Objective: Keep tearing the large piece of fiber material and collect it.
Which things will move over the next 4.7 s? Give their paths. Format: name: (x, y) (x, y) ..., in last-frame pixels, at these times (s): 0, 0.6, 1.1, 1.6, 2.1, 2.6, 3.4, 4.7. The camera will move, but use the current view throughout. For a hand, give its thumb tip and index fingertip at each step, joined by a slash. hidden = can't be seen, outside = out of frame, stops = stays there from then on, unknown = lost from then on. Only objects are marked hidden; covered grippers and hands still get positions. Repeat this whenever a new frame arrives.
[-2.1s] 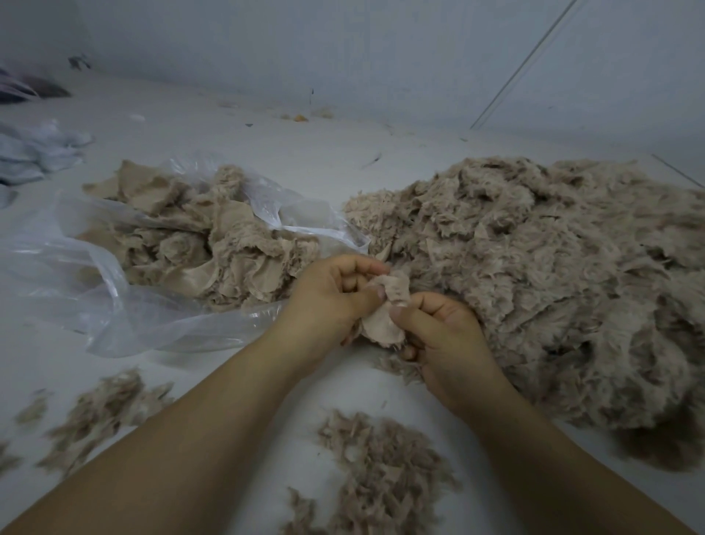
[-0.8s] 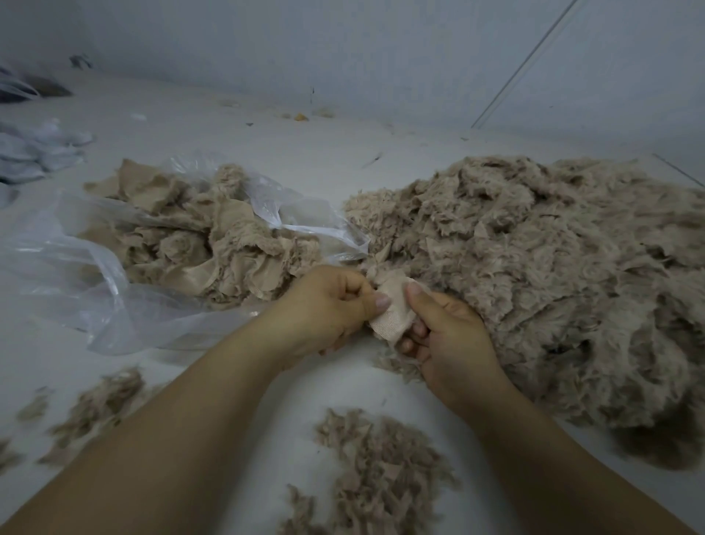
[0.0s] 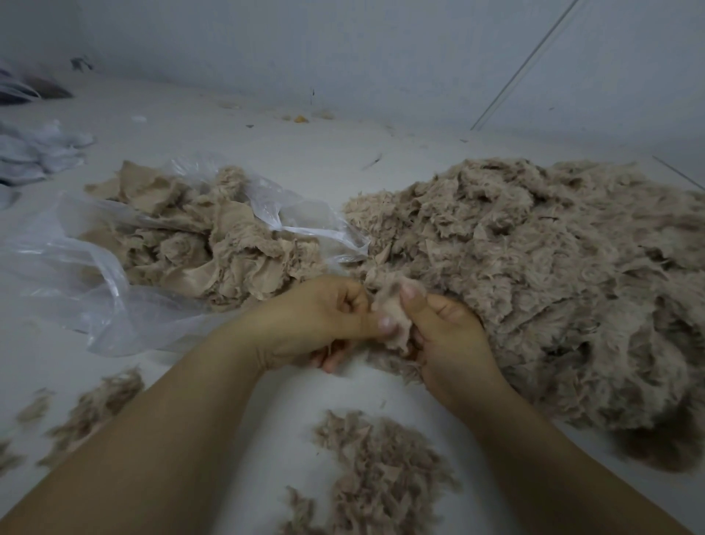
beige fiber piece: (393, 309) (317, 284) (258, 264) stops
beige fiber piece: hidden (369, 305) (376, 303) (400, 311) (398, 315) (402, 309) (398, 305) (386, 300)
left hand: (390, 340)/(367, 333) (248, 264)/(257, 265) (364, 309)/(358, 306) (396, 324)/(406, 323) (351, 307)/(368, 310) (348, 293)/(378, 271) (367, 313)/(350, 334) (375, 281)/(374, 302)
right hand: (406, 284)/(394, 324) (401, 287)/(397, 319) (401, 288)/(391, 313) (395, 289)/(383, 314) (396, 300)/(383, 305) (402, 295)/(393, 300) (409, 291)/(405, 302) (397, 305)/(393, 311)

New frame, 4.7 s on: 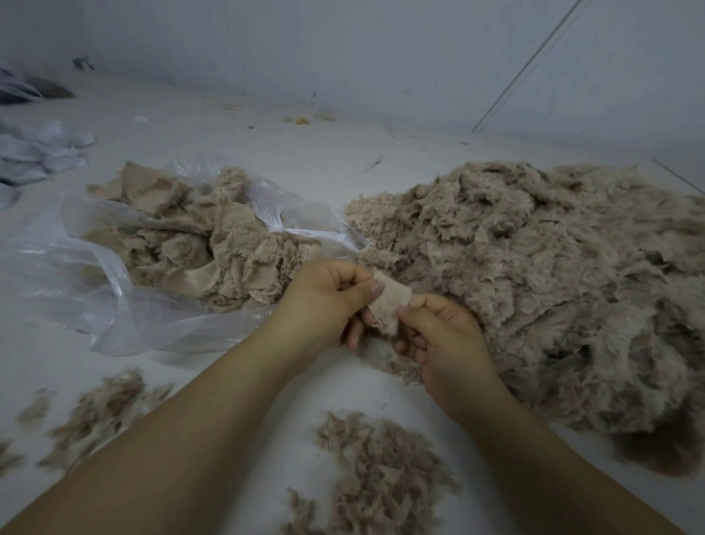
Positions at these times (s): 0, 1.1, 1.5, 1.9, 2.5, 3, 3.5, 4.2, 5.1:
beige fiber piece: (387, 302) (401, 295) (395, 299) (390, 303) (393, 297) (284, 249) (259, 267) stops
beige fiber piece: hidden hidden hidden hidden hidden (366, 296) (375, 299) (389, 302) (394, 291)
left hand: (376, 283)/(374, 304) (363, 369)/(365, 360) (390, 321)/(363, 337) (406, 335)/(392, 355) (404, 314)/(383, 334) (272, 250)/(272, 250) (369, 312)/(363, 302) (385, 284)/(390, 303) (393, 349)/(376, 355)
right hand: (398, 307)/(394, 313) (407, 293)/(404, 314) (399, 300)/(391, 317) (395, 297)/(386, 324) (400, 297)/(390, 317) (396, 302)/(387, 312) (393, 297)/(388, 313) (389, 303)/(385, 296) (409, 288)/(400, 310)

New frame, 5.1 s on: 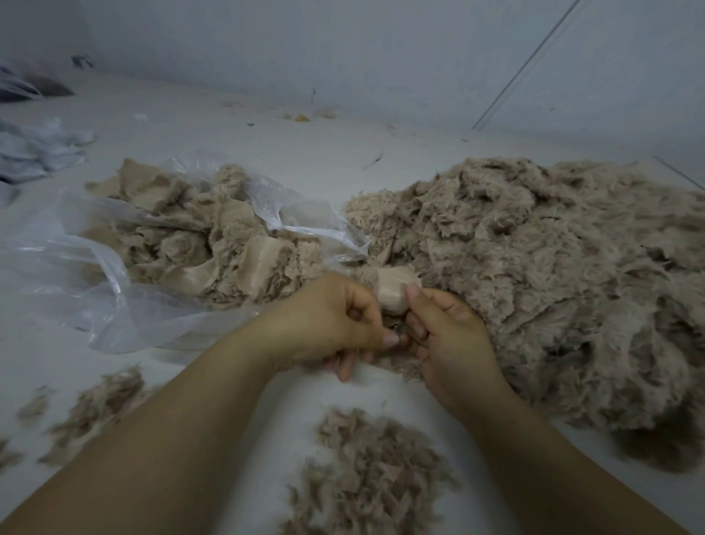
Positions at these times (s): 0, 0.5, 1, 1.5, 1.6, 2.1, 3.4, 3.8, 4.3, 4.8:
beige fiber piece: (394, 288) (395, 285) (396, 284) (402, 281) (404, 284) (384, 288) (248, 259) stops
beige fiber piece: hidden hidden hidden hidden hidden hidden hidden (380, 287) (378, 308) (380, 313)
left hand: (393, 346)/(376, 352) (365, 300)/(370, 307) (386, 308)/(372, 317) (372, 310)/(372, 319) (371, 310)/(369, 323) (388, 281)/(374, 302) (386, 321)/(379, 311) (375, 286)/(377, 302) (372, 267)/(376, 287) (351, 256)/(354, 271)
right hand: (409, 285)/(401, 307) (411, 284)/(402, 300) (412, 284)/(396, 297) (419, 283)/(416, 309) (422, 283)/(420, 312) (409, 287)/(399, 316) (399, 298)/(388, 301) (388, 296)/(387, 282) (384, 297)/(387, 308) (390, 296)/(388, 314)

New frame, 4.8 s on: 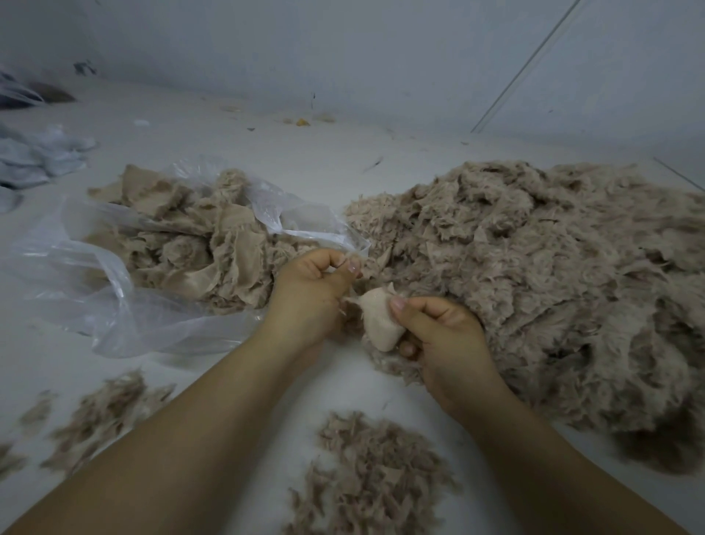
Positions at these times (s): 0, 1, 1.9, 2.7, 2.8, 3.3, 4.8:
beige fiber piece: (380, 317) (382, 313) hidden (263, 264) stops
beige fiber piece: hidden hidden hidden (390, 304) (389, 303) (386, 305) (405, 310)
left hand: (351, 259)/(354, 275) (372, 268)/(366, 304) (253, 270)/(257, 264) (376, 297)/(381, 305) (378, 291)/(386, 302) (374, 307)/(393, 304) (415, 337)/(402, 308)
right hand: (390, 299)/(388, 318) (393, 298)/(381, 326) (400, 291)/(389, 320) (396, 312)/(390, 281) (396, 306)/(388, 288) (404, 293)/(402, 312) (408, 304)/(392, 294)

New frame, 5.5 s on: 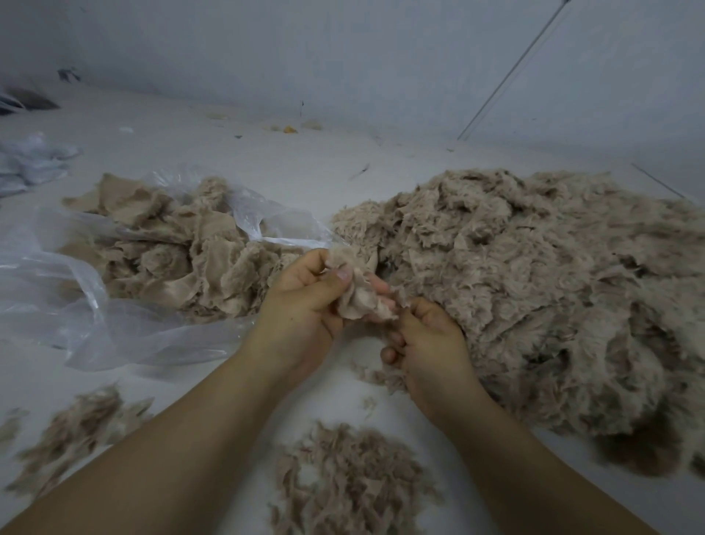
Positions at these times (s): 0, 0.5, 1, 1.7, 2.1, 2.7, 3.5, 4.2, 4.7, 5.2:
beige fiber piece: (359, 290) (360, 317) (363, 323) (364, 318) (378, 308) (372, 303) (288, 285) (224, 271) stops
beige fiber piece: hidden hidden hidden hidden hidden hidden hidden (367, 308) (374, 304) (357, 286)
left hand: (354, 271)/(360, 271) (363, 281)/(370, 307) (370, 297)/(367, 311) (349, 268)/(363, 302) (381, 357)/(362, 364) (372, 299)/(367, 307) (255, 263)/(255, 266) (359, 289)/(363, 305) (360, 283)/(369, 298) (333, 264)/(353, 277)
right hand: (384, 303)/(383, 312) (384, 299)/(380, 313) (369, 315)/(377, 327) (375, 303)/(397, 340) (394, 292)/(408, 330) (385, 302)/(385, 328) (397, 292)/(386, 316) (370, 311)/(367, 309) (365, 320)/(356, 307) (384, 309)/(374, 315)

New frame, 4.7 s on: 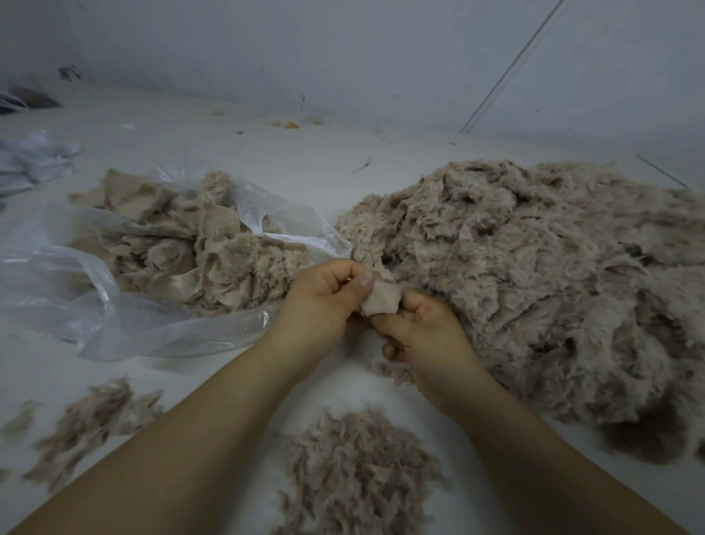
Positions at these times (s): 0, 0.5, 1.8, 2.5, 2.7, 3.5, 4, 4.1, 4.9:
beige fiber piece: (379, 296) (363, 279) (367, 306) (369, 301) (341, 298) (229, 288) stops
beige fiber piece: hidden hidden hidden hidden hidden (373, 314) (377, 306) (380, 309) (387, 293)
left hand: (365, 275)/(374, 290) (338, 257)/(359, 270) (346, 266)/(351, 289) (359, 281)/(355, 303) (282, 245)/(288, 248) (355, 311)/(359, 313) (371, 291)/(372, 299) (375, 292)/(374, 302) (368, 327)/(380, 320)
right hand: (370, 312)/(362, 299) (389, 302)/(379, 307) (380, 297)/(371, 316) (388, 293)/(378, 318) (392, 291)/(384, 315) (389, 298)/(368, 299) (383, 314)/(370, 278) (379, 315)/(371, 282) (395, 291)/(401, 304)

